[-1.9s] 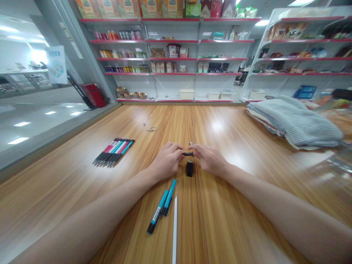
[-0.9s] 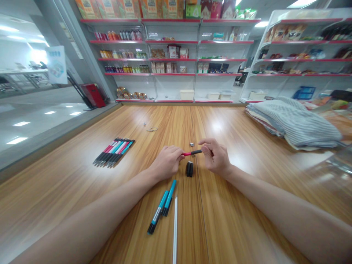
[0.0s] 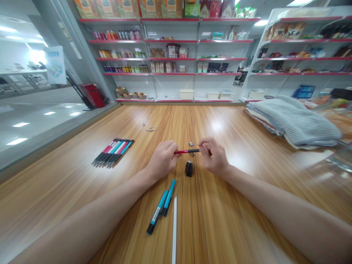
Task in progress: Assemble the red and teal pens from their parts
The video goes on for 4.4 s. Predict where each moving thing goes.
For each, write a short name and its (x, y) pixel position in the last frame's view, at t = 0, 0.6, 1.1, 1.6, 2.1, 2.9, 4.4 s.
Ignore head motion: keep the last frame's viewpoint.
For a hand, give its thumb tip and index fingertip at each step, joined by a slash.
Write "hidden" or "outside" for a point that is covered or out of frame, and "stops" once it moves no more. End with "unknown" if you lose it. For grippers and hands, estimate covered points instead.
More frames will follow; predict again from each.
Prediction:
red pen with black grip: (184, 152) (186, 152) (182, 148) (181, 149) (179, 146) (170, 147) (170, 137)
left hand: (180, 153)/(178, 155) (185, 157)/(185, 157) (185, 154)/(181, 159) (184, 155)/(181, 159) (181, 152)/(178, 155) (174, 148)/(178, 139) (172, 142)/(168, 139)
right hand: (201, 147)/(200, 146) (195, 155)/(193, 150) (195, 155)/(192, 157) (195, 154)/(193, 159) (195, 155)/(194, 159) (195, 155)/(195, 160) (195, 155)/(196, 161)

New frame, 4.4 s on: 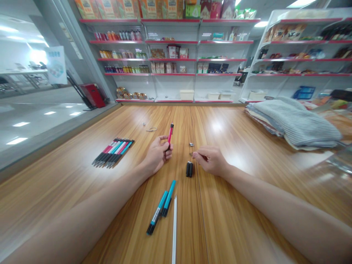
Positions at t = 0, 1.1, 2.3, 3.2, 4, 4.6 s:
red pen with black grip: (170, 137) hidden (101, 151) hidden (101, 151) (101, 151)
right hand: (195, 156)/(196, 161) (195, 156)/(196, 162) (194, 156)/(197, 163) (195, 156)/(196, 162) (201, 146)/(201, 154) (194, 158)/(195, 161)

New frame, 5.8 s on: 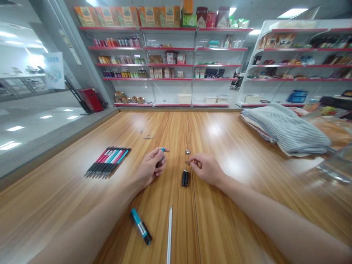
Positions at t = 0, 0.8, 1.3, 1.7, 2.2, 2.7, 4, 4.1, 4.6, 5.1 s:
teal pen barrel: (162, 155) (167, 164) (168, 163) (176, 168) (173, 168) stops
left hand: (163, 152)/(168, 152) (171, 159)/(175, 165) (173, 161)/(175, 167) (177, 169)/(177, 173) (178, 171)/(177, 174) (180, 172)/(177, 174) (179, 173)/(182, 171) (179, 171)/(181, 169) stops
right hand: (194, 163)/(190, 163) (192, 164)/(189, 163) (189, 168)/(186, 167) (188, 171)/(186, 171) (187, 171)/(184, 168) (188, 168)/(186, 170) (185, 194)/(177, 195) (183, 210)/(175, 213) (181, 206)/(174, 211) (176, 212)/(176, 212)

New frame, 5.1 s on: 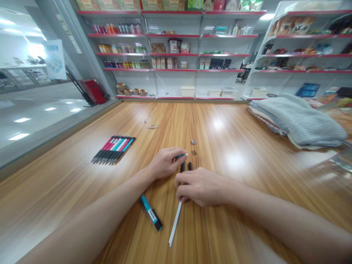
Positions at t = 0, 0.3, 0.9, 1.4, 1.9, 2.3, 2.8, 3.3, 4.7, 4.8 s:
teal pen barrel: (179, 157) (178, 156) (173, 151) (173, 151) (173, 150) (174, 152) (176, 153) (174, 152) hidden hidden
white ink refill: (178, 216) (176, 214) (190, 146) (190, 146) (190, 146) (190, 147) (190, 149) (189, 148) (188, 153) (188, 153)
left hand: (186, 159)/(188, 157) (186, 158)/(188, 157) (182, 151)/(182, 152) (182, 150)/(182, 152) (181, 150)/(181, 151) (180, 152)/(181, 152) (180, 154)/(178, 155) (180, 152)/(179, 152) (184, 158)/(181, 157) (184, 158)/(182, 158)
right hand: (183, 198)/(184, 198) (185, 195)/(184, 195) (204, 145)/(202, 147) (205, 145)/(203, 147) (205, 144)/(203, 147) (203, 145)/(201, 146) (202, 146)/(200, 147) (203, 147)/(200, 147) (199, 152)/(193, 154) (199, 152)/(194, 155)

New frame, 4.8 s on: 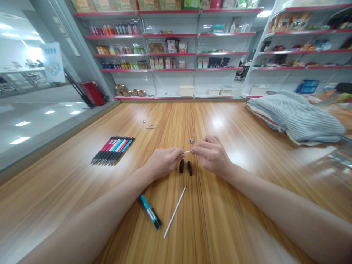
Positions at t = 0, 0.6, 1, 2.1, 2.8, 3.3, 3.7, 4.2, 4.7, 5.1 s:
black pen grip: (190, 168) (190, 168) (190, 168) (190, 168) (190, 168) (191, 170) (192, 155) (194, 150) (193, 151) (186, 154)
right hand: (197, 151)/(192, 154) (195, 154)/(198, 159) (195, 153)/(192, 150) (196, 150)/(195, 151) (192, 153)/(192, 154) (195, 168)/(189, 170) (197, 156)/(193, 156) (198, 151)/(195, 151) (198, 152)/(193, 152) (192, 156)/(186, 155)

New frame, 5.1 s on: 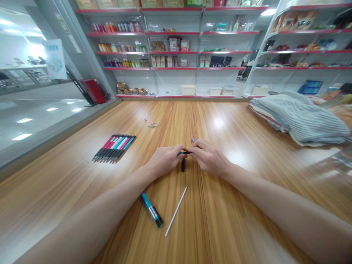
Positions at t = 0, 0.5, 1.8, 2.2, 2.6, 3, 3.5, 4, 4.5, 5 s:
black pen grip: (188, 153) (187, 153) (188, 153) (187, 152) (187, 155) (189, 154) (188, 153) (185, 146) (183, 146) (184, 149)
left hand: (185, 156)/(185, 152) (185, 156)/(185, 153) (185, 157)/(184, 152) (185, 157)/(183, 152) (185, 158)/(183, 153) (184, 158)/(183, 154) (186, 157)/(182, 156) (184, 151)/(183, 147) (181, 150)/(180, 151) (181, 153)/(179, 153)
right hand: (193, 155)/(188, 154) (194, 154)/(188, 150) (191, 154)/(192, 154) (191, 154)/(192, 155) (192, 155)/(193, 157) (190, 156)/(191, 156) (192, 154)/(194, 157) (200, 140)/(196, 141) (198, 147)/(191, 143) (197, 148)/(193, 149)

